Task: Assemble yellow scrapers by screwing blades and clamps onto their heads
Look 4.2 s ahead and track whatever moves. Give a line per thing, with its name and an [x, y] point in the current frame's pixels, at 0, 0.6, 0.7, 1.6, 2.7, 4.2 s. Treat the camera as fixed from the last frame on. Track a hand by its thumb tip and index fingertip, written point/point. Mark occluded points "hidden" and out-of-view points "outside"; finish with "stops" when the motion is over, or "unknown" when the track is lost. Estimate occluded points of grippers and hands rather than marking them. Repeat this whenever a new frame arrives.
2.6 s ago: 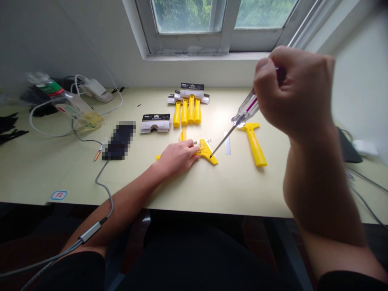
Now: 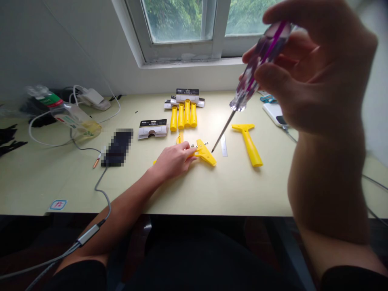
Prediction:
purple and clear handled screwdriver: [244, 95] [245, 84] [236, 87] [240, 78] [292, 77] [217, 129]
yellow scraper handle: [183, 157] [181, 167] [180, 166] [178, 168] [178, 165] [191, 146]
left hand: [196, 158]/[198, 152] [187, 172]/[187, 169] [186, 171]/[185, 168] [190, 146]/[191, 146] [187, 170]/[198, 147] [202, 151]/[201, 134]
right hand: [252, 77]/[262, 11] [252, 69]/[275, 17] [242, 73]/[261, 29] [246, 72]/[272, 18] [263, 70]/[263, 51] [204, 139]/[206, 129]

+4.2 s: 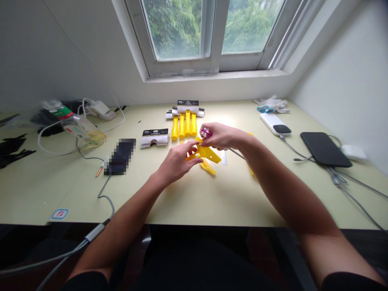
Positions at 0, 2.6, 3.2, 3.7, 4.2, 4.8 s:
purple and clear handled screwdriver: [216, 139] [222, 139] [324, 96] [270, 126] [308, 152] [292, 147]
yellow scraper handle: [191, 155] [203, 167] [274, 141] [272, 151] [267, 144] [264, 147]
yellow scraper handle: [251, 168] [251, 168] [251, 168] [253, 148] stops
right hand: [204, 148]/[205, 139] [220, 150]/[222, 143] [298, 116]/[291, 115] [263, 133]/[260, 129] [260, 149]/[273, 150] [257, 147]/[271, 152]

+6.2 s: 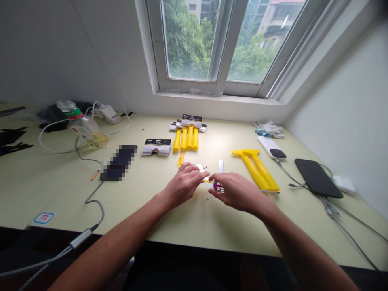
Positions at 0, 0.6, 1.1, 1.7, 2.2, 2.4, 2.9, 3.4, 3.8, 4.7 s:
purple and clear handled screwdriver: [233, 188] [254, 180] [215, 166] [219, 161] [227, 168] [232, 170] [254, 178] [250, 176] [248, 179] [234, 180]
yellow clamp plate: [207, 180] [221, 165] [190, 159] [183, 166] stops
steel scraper blade: [206, 179] [206, 179] [206, 179] [206, 179] [207, 180] [210, 183] [223, 182] hidden hidden [222, 168]
left hand: [202, 181]/[209, 177] [201, 186]/[203, 185] [205, 198]/[205, 200] [205, 199]/[207, 201] [206, 195]/[206, 197] [201, 190]/[202, 193] [201, 171]/[201, 173] [196, 172]/[198, 171] [200, 180]/[202, 170] [185, 177]/[191, 168]
right hand: [213, 190]/[212, 188] [231, 172]/[240, 178] [198, 165]/[200, 167] [202, 165]/[201, 166] [209, 186]/[196, 171] [209, 191]/[198, 172] [225, 184]/[223, 174] [220, 175]/[214, 172] [219, 179]/[211, 172] [200, 183]/[200, 169]

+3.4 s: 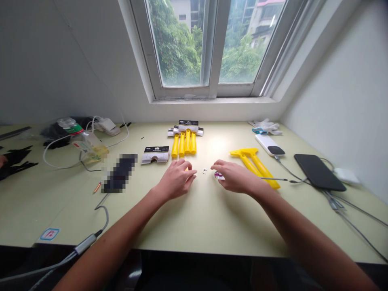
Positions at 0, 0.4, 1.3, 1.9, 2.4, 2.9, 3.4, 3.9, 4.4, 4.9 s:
purple and clear handled screwdriver: [244, 177] [242, 180] [229, 182] [231, 180] [212, 180] [238, 185] [238, 208] stops
yellow scraper with blade: [193, 142] [193, 142] [193, 142] [193, 142] [193, 142] [193, 142] [193, 142] [204, 138] [225, 129] [189, 162]
black and white cardboard sleeve: [198, 132] [198, 132] [198, 132] [198, 132] [198, 132] [198, 132] [198, 132] [205, 128] [223, 116] [176, 140]
left hand: [196, 176]/[198, 175] [200, 184]/[202, 173] [185, 183]/[191, 173] unknown
right hand: [219, 178]/[213, 175] [219, 181]/[210, 175] [200, 187]/[199, 174] [201, 185]/[207, 179] [215, 206]/[217, 202] [249, 216]/[243, 212] [195, 148]/[198, 147] [201, 143]/[204, 140] [222, 134]/[227, 133] [196, 175]/[195, 164]

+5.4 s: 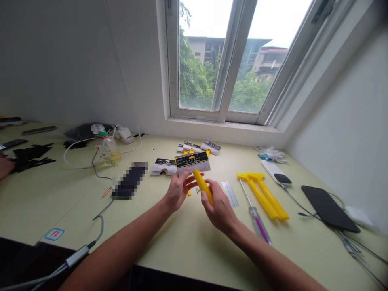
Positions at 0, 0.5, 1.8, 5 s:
yellow scraper with blade: [202, 184] [207, 183] [218, 187] [218, 191]
black and white cardboard sleeve: [192, 163] [198, 165] [220, 202] [167, 162]
left hand: [189, 167]/[193, 165] [198, 175]/[204, 171] [215, 203]/[219, 192] [218, 199]/[220, 191]
right hand: [204, 192]/[203, 182] [206, 189]/[209, 179] [232, 174]/[230, 175] [231, 175]/[227, 179]

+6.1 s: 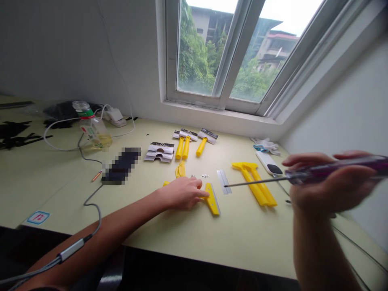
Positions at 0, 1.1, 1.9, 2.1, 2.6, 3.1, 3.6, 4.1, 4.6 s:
purple and clear handled screwdriver: [300, 175] [250, 170] [238, 157] [238, 161] [232, 160] [231, 157] [227, 157] [229, 159] [225, 157]
left hand: [200, 201]/[208, 198] [198, 201]/[207, 201] [197, 200]/[207, 200] [196, 200]/[208, 199] [203, 196]/[206, 190] [216, 185]/[220, 188] [217, 187]/[216, 186] [217, 184]/[219, 185] [216, 183]/[219, 184]
right hand: [352, 161]/[326, 154] [269, 156]/[264, 156] [245, 140]/[244, 140] [250, 142]/[239, 146] [241, 144]/[234, 136] [244, 141]/[235, 136] [237, 143]/[234, 132] [241, 143]/[231, 134] [233, 145]/[230, 131]

